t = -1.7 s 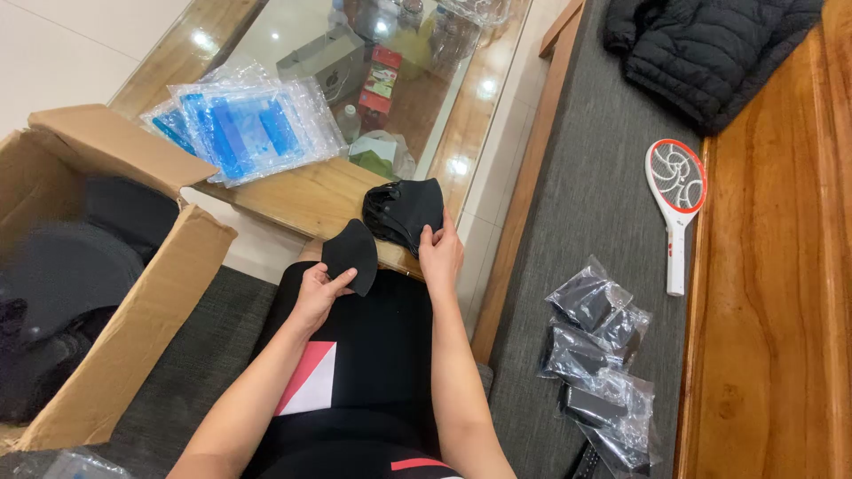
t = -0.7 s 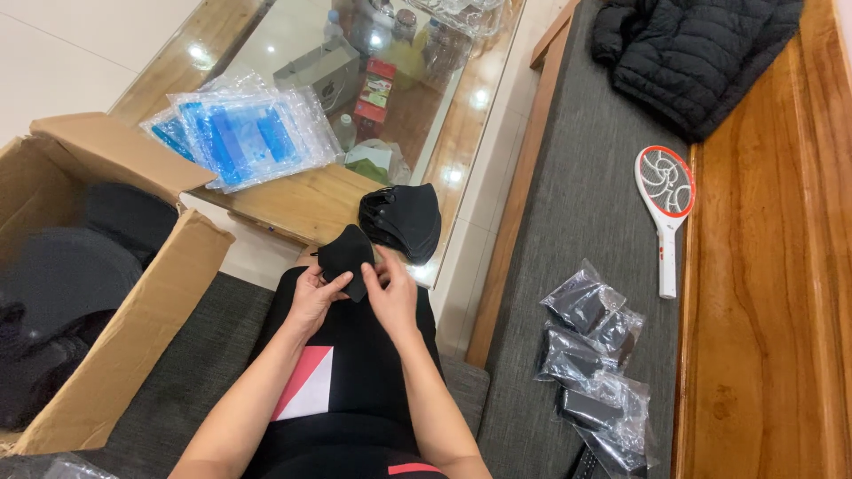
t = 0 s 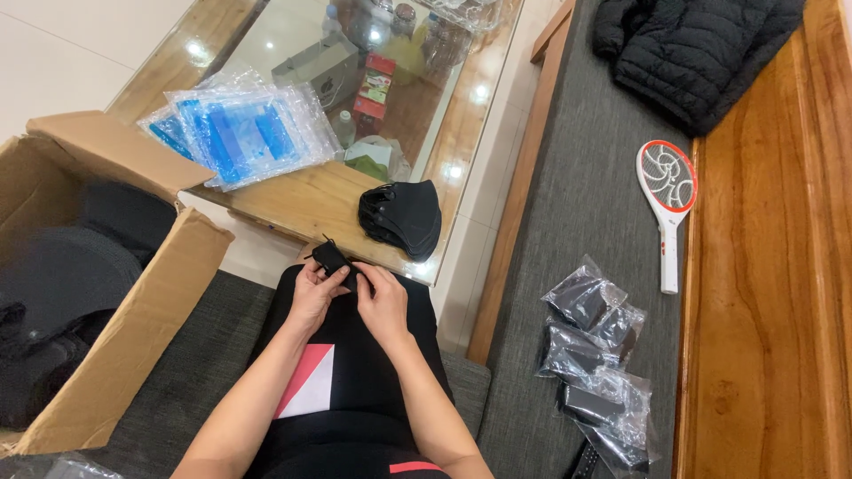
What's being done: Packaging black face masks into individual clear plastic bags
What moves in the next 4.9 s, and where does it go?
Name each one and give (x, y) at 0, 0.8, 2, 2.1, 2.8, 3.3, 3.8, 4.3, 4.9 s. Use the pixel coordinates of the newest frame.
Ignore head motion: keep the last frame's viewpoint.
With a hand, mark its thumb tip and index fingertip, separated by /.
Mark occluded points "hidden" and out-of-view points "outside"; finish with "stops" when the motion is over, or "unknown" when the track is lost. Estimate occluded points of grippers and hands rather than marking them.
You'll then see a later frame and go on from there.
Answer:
single black face mask: (333, 262) (404, 205) (411, 217) (412, 217) hidden hidden hidden hidden hidden
stack of black face masks: (402, 217) (402, 217) (402, 217) (402, 217) (400, 219) (402, 237) stops
left hand: (348, 267)/(336, 258) (348, 267)/(339, 253) (345, 270)/(339, 256) (346, 269)/(339, 255) (387, 223)/(384, 168) (394, 246)/(408, 210) (392, 246)/(413, 218) (393, 252)/(412, 214) (380, 252)/(414, 210)
right hand: (359, 274)/(353, 263) (417, 223)/(424, 217) (420, 231)/(449, 216) (419, 231)/(449, 215) (407, 236)/(425, 218) (407, 257)/(419, 223) (408, 253)/(420, 212) (412, 251)/(424, 217) (414, 253)/(424, 227)

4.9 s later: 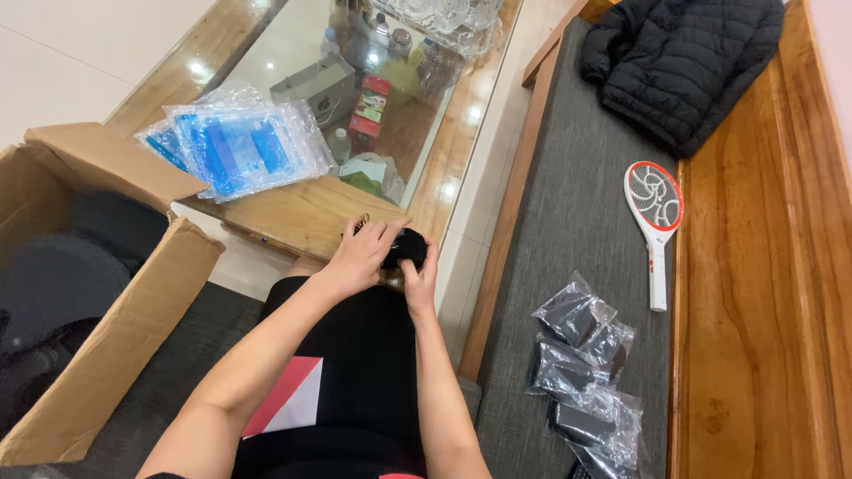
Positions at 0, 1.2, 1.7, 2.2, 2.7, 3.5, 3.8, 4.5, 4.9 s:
stack of black face masks: (398, 246) (395, 247) (379, 254) (373, 262) (374, 263) (403, 259) (403, 261) (401, 261) (412, 265)
clear plastic bag with blue strip: (262, 146) (262, 146) (262, 146) (262, 146) (262, 146) (262, 146) (271, 151) (283, 163) (323, 181)
left hand: (372, 259)/(406, 218) (372, 258)/(409, 221) (381, 244)/(343, 211) (381, 258)/(369, 231) (378, 248)/(373, 244) (348, 199)/(317, 164) (317, 208)/(287, 176) (281, 173)/(281, 174) (325, 231)/(334, 215)
right hand: (405, 261)/(416, 236) (403, 262)/(411, 240) (378, 273)/(393, 262) (380, 273)/(384, 258) (381, 274)/(392, 263) (410, 266)/(415, 260) (410, 268)/(418, 262) (410, 268)/(417, 262) (418, 270)/(426, 269)

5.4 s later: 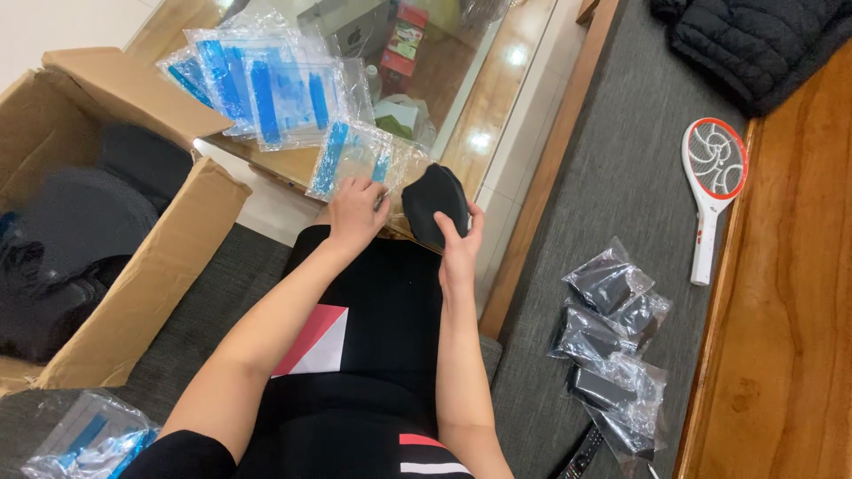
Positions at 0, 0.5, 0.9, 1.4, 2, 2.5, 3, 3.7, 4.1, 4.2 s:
stack of black face masks: (434, 205) (423, 208) (439, 203) (445, 210) (433, 201) (422, 216) (386, 213) (422, 206) stops
clear plastic bag with blue strip: (366, 165) (381, 148) (405, 155) (441, 174) (420, 192) (419, 213) (384, 214) (423, 206) stops
left hand: (387, 200)/(384, 196) (387, 197)/(388, 193) (415, 225)/(429, 190) (397, 203)/(351, 154) (419, 221)/(404, 185) (375, 198)/(391, 182) (378, 211)/(381, 191) (413, 215)/(416, 174) (413, 217)/(420, 180) (419, 219)/(429, 167)
right hand: (435, 213)/(461, 201) (421, 208)/(436, 196) (438, 206)/(452, 190) (459, 208)/(467, 206) (437, 212)/(455, 202) (450, 217)/(457, 210) (474, 221)/(487, 205) (426, 224)/(455, 188) stops

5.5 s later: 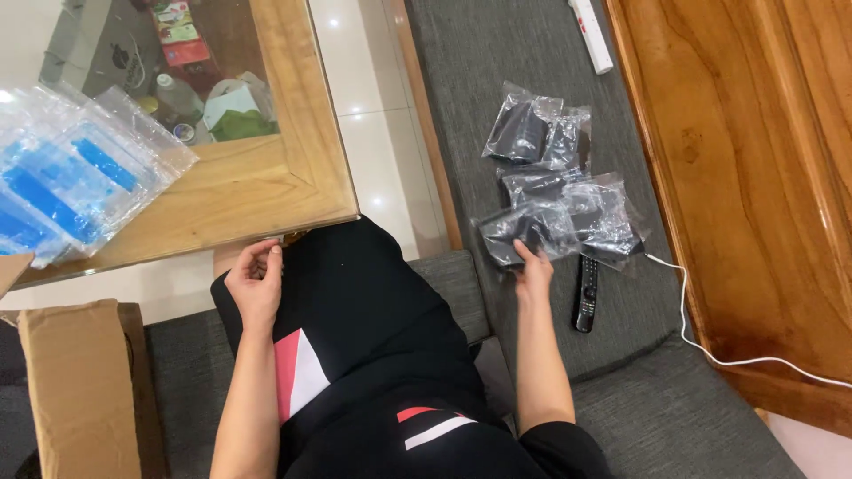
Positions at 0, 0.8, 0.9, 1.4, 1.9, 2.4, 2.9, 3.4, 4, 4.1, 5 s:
stack of black face masks: (516, 236) (537, 250) stops
clear plastic bag with blue strip: (524, 233) (539, 248) stops
stack of black face masks: outside outside outside outside outside outside outside (281, 205) (270, 204) (272, 208) (251, 240)
left hand: (275, 247)/(274, 241) (205, 303)/(198, 290) (131, 343)/(121, 323) outside outside outside outside (280, 225)/(256, 206) (268, 227)/(254, 189) (274, 232)/(251, 190) (265, 253)/(243, 238)
right hand: (513, 238)/(529, 236) (430, 197)/(437, 186) (351, 231)/(349, 220) (285, 279)/(281, 278) (292, 271)/(287, 271) (295, 271)/(290, 272) (280, 277)/(272, 277) (279, 219)/(270, 185) (292, 217)/(282, 194) (293, 221)/(287, 199) (261, 259)/(272, 211)

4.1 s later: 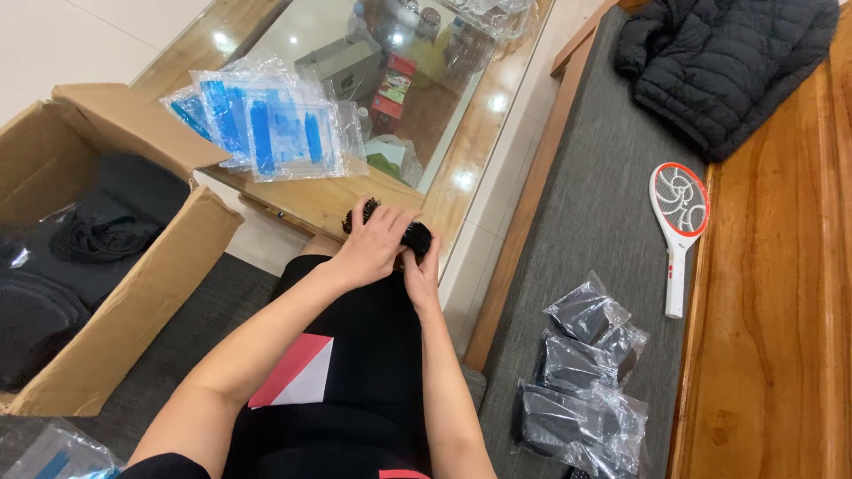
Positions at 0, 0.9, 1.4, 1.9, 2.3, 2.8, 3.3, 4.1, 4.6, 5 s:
stack of black face masks: (397, 232) (358, 242) (351, 242) (349, 243) (351, 244) (346, 243) (339, 237) (352, 236) (355, 235) (355, 247)
single black face mask: hidden hidden hidden hidden hidden (371, 230) (422, 228) stops
left hand: (402, 248)/(418, 212) (368, 257)/(354, 236) (362, 254)/(350, 233) (358, 255)/(351, 236) (364, 256)/(353, 237) (366, 266)/(352, 241) (355, 259)/(347, 239) (362, 258)/(358, 231) (367, 256)/(364, 236) (373, 265)/(369, 246)
right hand: (409, 250)/(418, 233) (375, 259)/(408, 234) (369, 258)/(388, 236) (376, 260)/(378, 243) (374, 256)/(385, 253) (382, 252)/(387, 245) (429, 246)/(452, 240) (418, 248)/(429, 234) (394, 227)/(403, 210) (378, 226)/(386, 216)

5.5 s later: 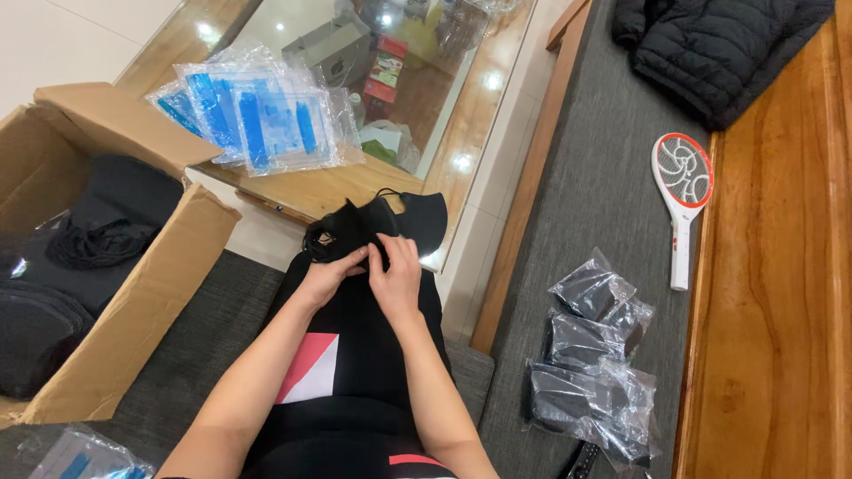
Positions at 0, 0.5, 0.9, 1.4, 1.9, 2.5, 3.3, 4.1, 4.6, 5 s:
stack of black face masks: (349, 232) (349, 228) (333, 222) (335, 222) (344, 227) (349, 230) (356, 248) (347, 229) (346, 234) (339, 226)
single black face mask: (375, 220) (377, 219) (425, 212) (423, 219) (421, 218) (427, 219) (427, 219) (427, 219) (427, 219) hidden
single black face mask: hidden hidden hidden hidden hidden hidden hidden (367, 219) (373, 220) (423, 217)
left hand: (370, 251)/(362, 234) (372, 258)/(359, 231) (348, 238)/(341, 230) (348, 244)/(340, 231) (359, 248)/(351, 228) (364, 248)/(359, 230) (380, 269)/(375, 254) (362, 250)/(353, 230) (367, 257)/(354, 231) (354, 247)/(346, 225)
right hand: (372, 244)/(375, 235) (387, 243)/(389, 236) (432, 239)/(432, 237) (433, 239)/(453, 231) (426, 238)/(438, 229) (414, 232)/(419, 222) (384, 232)/(382, 228) (371, 254)/(368, 244) (387, 249)/(385, 241) (431, 245)/(434, 241)

